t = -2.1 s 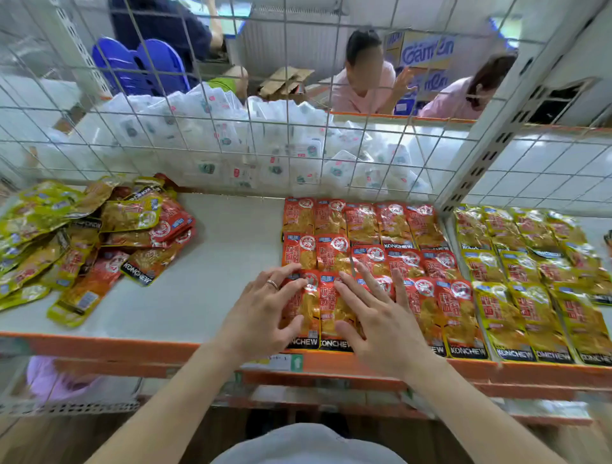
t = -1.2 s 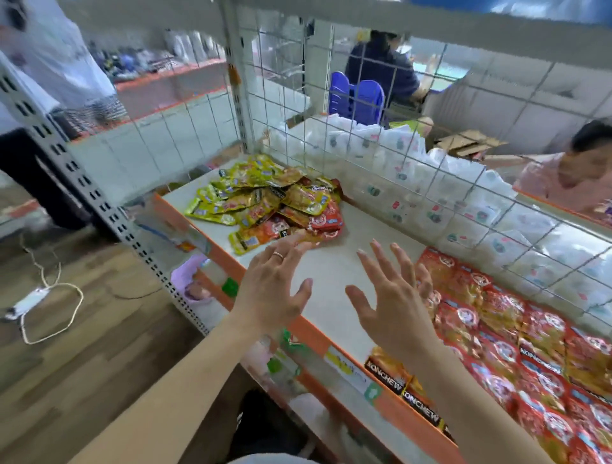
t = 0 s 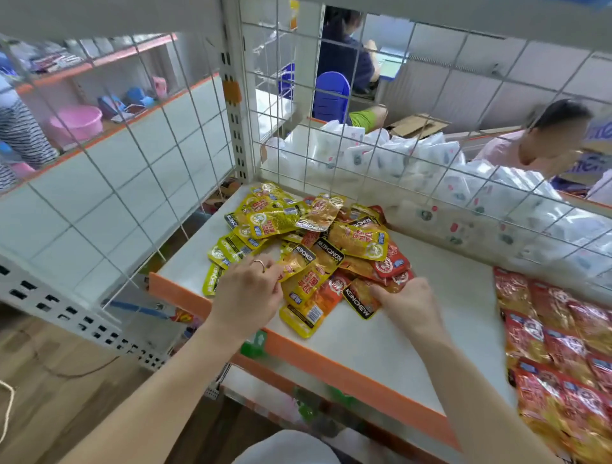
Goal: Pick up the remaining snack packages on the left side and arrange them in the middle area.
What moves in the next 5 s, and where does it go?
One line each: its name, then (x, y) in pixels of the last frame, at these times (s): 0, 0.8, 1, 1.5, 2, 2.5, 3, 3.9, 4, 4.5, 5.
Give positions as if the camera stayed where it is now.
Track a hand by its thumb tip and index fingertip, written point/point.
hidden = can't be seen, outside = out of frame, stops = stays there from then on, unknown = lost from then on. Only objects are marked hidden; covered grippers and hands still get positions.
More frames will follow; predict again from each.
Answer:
red Konchew snack packet: (373, 292) (487, 333) (516, 344) (479, 320) (478, 287) (483, 286) stops
yellow Konchew snack packet: (282, 260) (409, 305) (448, 316) (454, 298) (438, 295) (454, 303) outside outside outside outside outside
left hand: (271, 286)/(276, 274) (375, 294)/(399, 291) (441, 309)/(447, 302) (449, 297)/(452, 288) (432, 294)/(435, 288) (449, 300)/(451, 292) outside outside outside outside outside
right hand: (364, 281)/(392, 295) (512, 327)/(518, 320) (544, 338)/(549, 329) (504, 322)/(519, 294) (467, 307)/(467, 286) (491, 322)/(489, 295) outside outside outside outside outside

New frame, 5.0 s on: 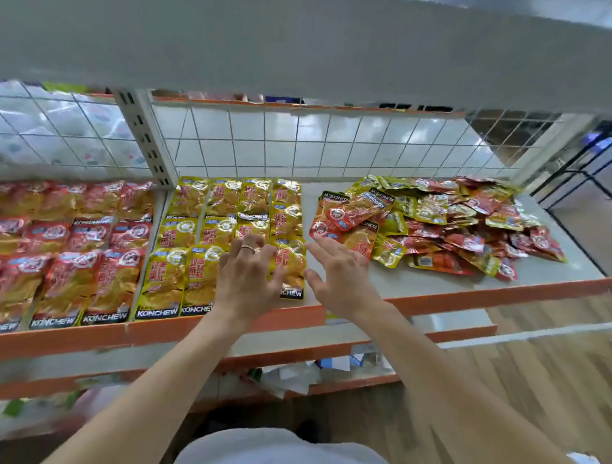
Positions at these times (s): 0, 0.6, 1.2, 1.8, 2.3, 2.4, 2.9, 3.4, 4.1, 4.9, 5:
red Konchew snack packet: (361, 209) (361, 209) (361, 209) (361, 209) (361, 209) (361, 209) (365, 207) (401, 215) (393, 216) (375, 235) (365, 240)
left hand: (279, 269)/(270, 260) (267, 283)/(265, 258) (266, 283)/(257, 251) (265, 273)/(259, 242) (321, 262)/(314, 232) (340, 258)/(329, 227) (356, 234)/(342, 212) (403, 242)/(393, 225) (381, 210)/(377, 201) (387, 231)/(367, 207) (384, 230)/(369, 219)
right hand: (306, 268)/(305, 239) (284, 281)/(281, 250) (286, 280)/(279, 248) (274, 252)/(273, 226) (377, 263)/(388, 228) (383, 261)/(396, 227) (358, 258)/(360, 228) (414, 267)/(415, 236) (445, 210)/(458, 223) (470, 235)/(469, 208) (459, 242)/(457, 206)

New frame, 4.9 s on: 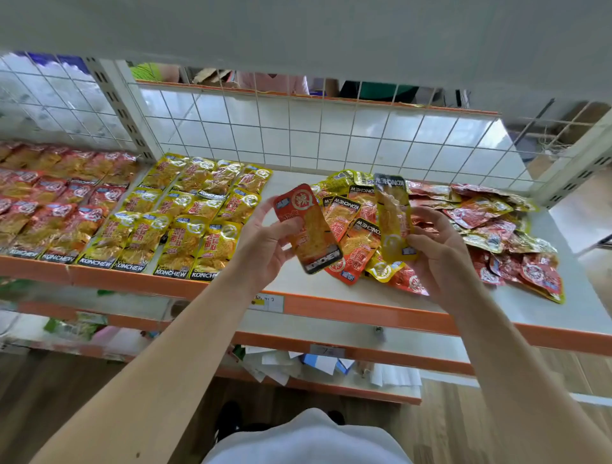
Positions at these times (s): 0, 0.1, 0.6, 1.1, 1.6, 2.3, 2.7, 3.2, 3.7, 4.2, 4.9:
red Konchew snack packet: (308, 229) (296, 232) (255, 242) (203, 223) (173, 212) (198, 209) (217, 202) (201, 205) (200, 204) (167, 197) outside
yellow Konchew snack packet: (394, 217) (382, 222) (329, 230) (280, 237) (265, 224) (276, 219) (285, 212) (284, 190) (282, 182) (281, 187) (281, 187)
left hand: (303, 223)/(290, 196) (298, 221)/(292, 209) (256, 228)/(253, 221) (205, 220)/(201, 203) (174, 209)/(174, 191) (198, 203)/(196, 186) (217, 197)/(211, 179) (202, 200)/(194, 184) (201, 197)/(193, 183) (165, 188)/(154, 179) outside
right hand: (404, 243)/(407, 212) (387, 248)/(393, 208) (312, 240)/(339, 217) (254, 243)/(255, 232) (243, 227)/(252, 226) (259, 210)/(274, 205) (273, 193)/(296, 177) (264, 209)/(271, 189) (237, 199)/(248, 181) (190, 193)/(199, 170) outside

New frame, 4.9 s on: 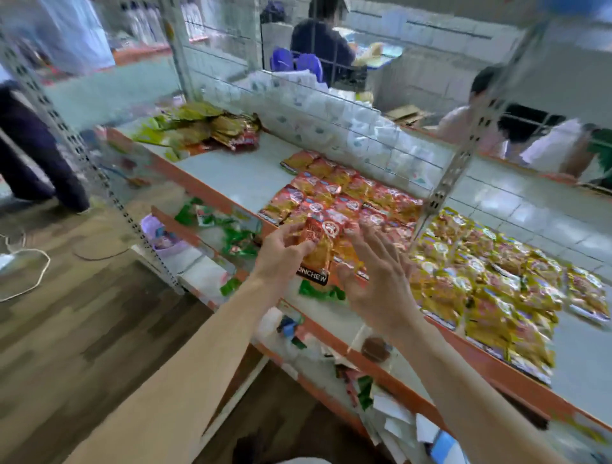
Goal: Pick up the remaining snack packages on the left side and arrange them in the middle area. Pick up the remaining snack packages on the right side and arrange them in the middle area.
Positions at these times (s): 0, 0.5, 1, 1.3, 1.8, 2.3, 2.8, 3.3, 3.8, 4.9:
red Konchew snack packet: (318, 249) (239, 230) (243, 202) (255, 185) (272, 171) (284, 174) stops
left hand: (314, 242)/(310, 224) (234, 233)/(232, 209) (235, 206)/(237, 182) (247, 187)/(250, 164) (263, 172)/(271, 159) (277, 172)/(282, 166) (283, 176)/(291, 166) (282, 173)/(293, 164) (285, 178)/(291, 164) (220, 153)/(216, 143)
right hand: (337, 264)/(344, 228) (256, 250)/(268, 214) (264, 217)/(276, 189) (274, 198)/(286, 177) (276, 192)/(285, 180) (285, 190)/(295, 185) (282, 190)/(302, 187) (279, 193)/(298, 187) (279, 191)/(297, 187) (245, 167)/(255, 151)

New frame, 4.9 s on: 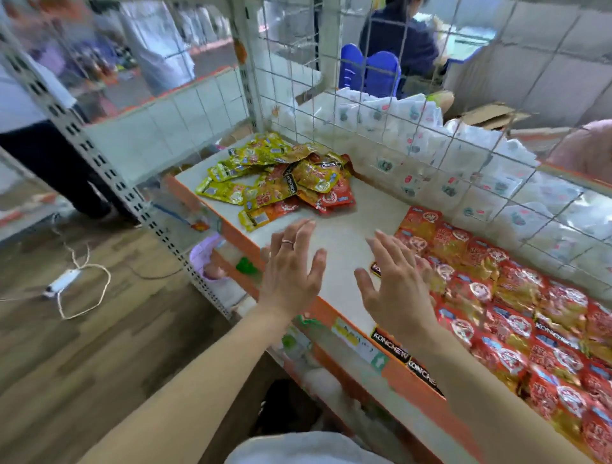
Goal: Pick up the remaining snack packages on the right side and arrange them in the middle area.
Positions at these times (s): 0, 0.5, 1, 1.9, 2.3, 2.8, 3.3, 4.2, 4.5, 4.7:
yellow Konchew snack packet: (271, 188) (271, 188) (270, 187) (253, 177) (265, 194) (298, 216) (319, 236) (331, 255) stops
red Konchew snack packet: (270, 212) (270, 212) (270, 212) (303, 207) (292, 209) (340, 238) (374, 286) (374, 286) (368, 289) (368, 292)
left hand: (321, 248)/(312, 224) (254, 244)/(245, 228) (259, 197)/(252, 180) (249, 176)/(241, 155) (258, 171)/(252, 161) (301, 204)/(307, 190) (327, 229)/(335, 212) (340, 246)/(348, 231) (336, 242)/(342, 226) (335, 246)/(342, 231)
right hand: (358, 269)/(368, 237) (300, 255)/(306, 226) (291, 213)/(300, 218) (326, 186)/(323, 192) (297, 201)/(306, 186) (344, 222)/(365, 208) (381, 266)/(407, 250) (368, 273)/(397, 249) (350, 277)/(373, 253) (349, 277)/(373, 253)

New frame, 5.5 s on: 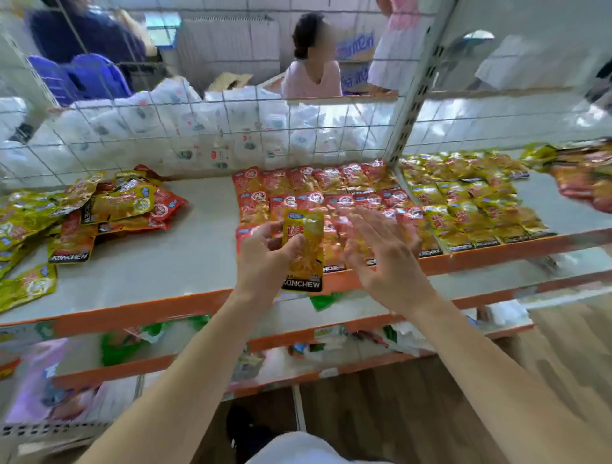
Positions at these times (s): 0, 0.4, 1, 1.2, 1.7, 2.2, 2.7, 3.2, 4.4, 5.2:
yellow Konchew snack packet: (302, 252) (534, 293) (611, 251) (597, 216) (586, 194) (570, 171) stops
red Konchew snack packet: hidden hidden hidden hidden hidden (567, 158) (567, 158) (567, 158) (579, 169) (552, 200)
left hand: (302, 236)/(295, 225) (507, 269)/(482, 252) (571, 250)/(571, 228) (566, 232)/(561, 201) (570, 224)/(551, 184) (544, 188)/(534, 159) (544, 193)/(536, 173) (560, 191)/(543, 175) (611, 166)/(608, 159) (592, 188)/(574, 180)
right hand: (344, 250)/(345, 211) (543, 297)/(541, 252) outside (599, 235)/(608, 206) (583, 209)/(579, 189) (560, 186)/(550, 167) (564, 188)/(551, 169) outside/(608, 159) outside outside/(606, 182)

